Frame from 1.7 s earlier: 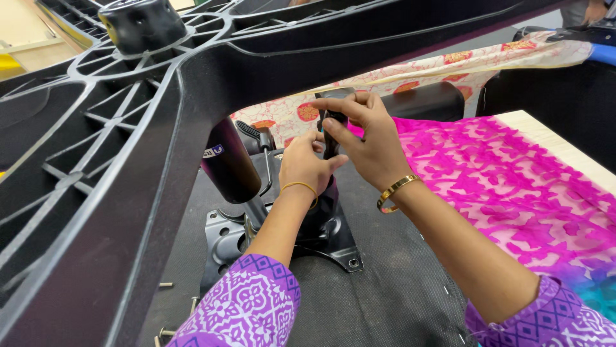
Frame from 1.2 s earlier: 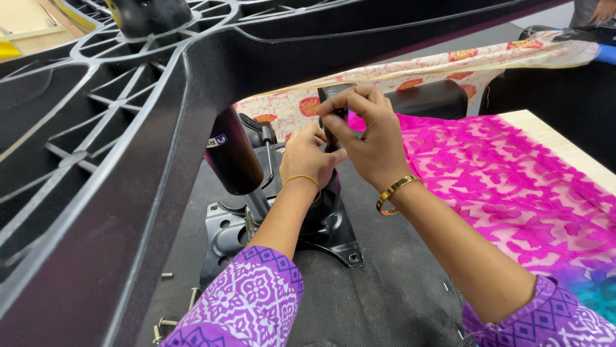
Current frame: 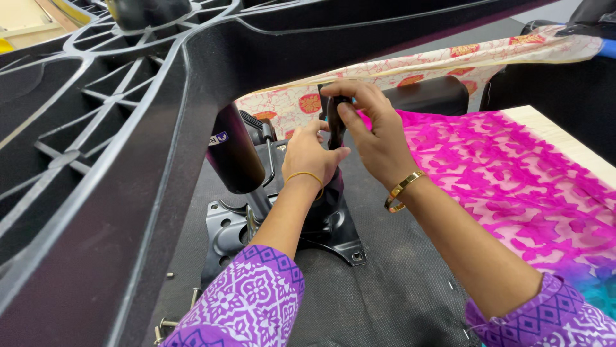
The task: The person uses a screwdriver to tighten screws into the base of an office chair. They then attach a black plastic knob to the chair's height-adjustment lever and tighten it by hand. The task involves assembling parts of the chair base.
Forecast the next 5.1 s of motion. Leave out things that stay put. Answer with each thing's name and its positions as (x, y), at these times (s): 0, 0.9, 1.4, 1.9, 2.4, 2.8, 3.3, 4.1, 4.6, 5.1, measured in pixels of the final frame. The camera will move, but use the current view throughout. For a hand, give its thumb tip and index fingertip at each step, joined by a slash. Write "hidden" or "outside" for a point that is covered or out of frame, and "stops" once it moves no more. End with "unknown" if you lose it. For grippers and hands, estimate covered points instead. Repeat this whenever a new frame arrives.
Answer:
black-handled screwdriver: (335, 137) (342, 136) (340, 135) (348, 134) (340, 135) (349, 138) (385, 196) (388, 225) stops
left hand: (347, 152)/(327, 129) (351, 156)/(330, 142) (349, 155)/(328, 141) (347, 154)/(332, 142) (347, 155)/(329, 139) (350, 161)/(329, 143) (342, 164)/(334, 148) (335, 158)/(337, 159) stops
right hand: (342, 109)/(330, 92) (343, 106)/(336, 92) (343, 106)/(338, 102) (355, 111)/(349, 76) (349, 113)/(332, 84) (353, 112)/(352, 90) (388, 215)/(410, 207) (337, 171)/(343, 166) (344, 180)/(345, 173) (340, 174)/(344, 171)

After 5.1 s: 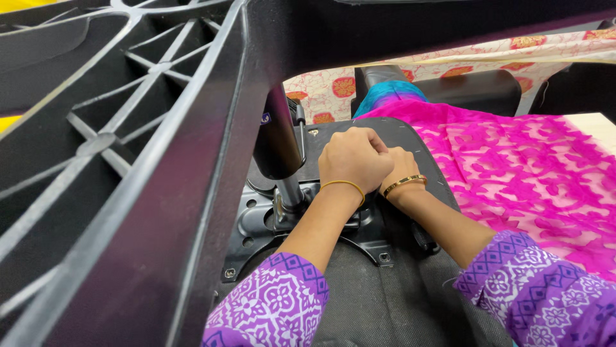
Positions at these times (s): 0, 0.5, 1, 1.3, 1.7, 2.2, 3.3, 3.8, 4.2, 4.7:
right hand: (372, 167)/(377, 164) (379, 178)/(376, 173) (378, 178)/(371, 167) (380, 174)/(375, 162) (385, 178)/(372, 164) (377, 169)/(378, 159) (382, 168)/(380, 162) (381, 173)/(379, 165) (380, 166)/(381, 164) (379, 172)/(374, 161)

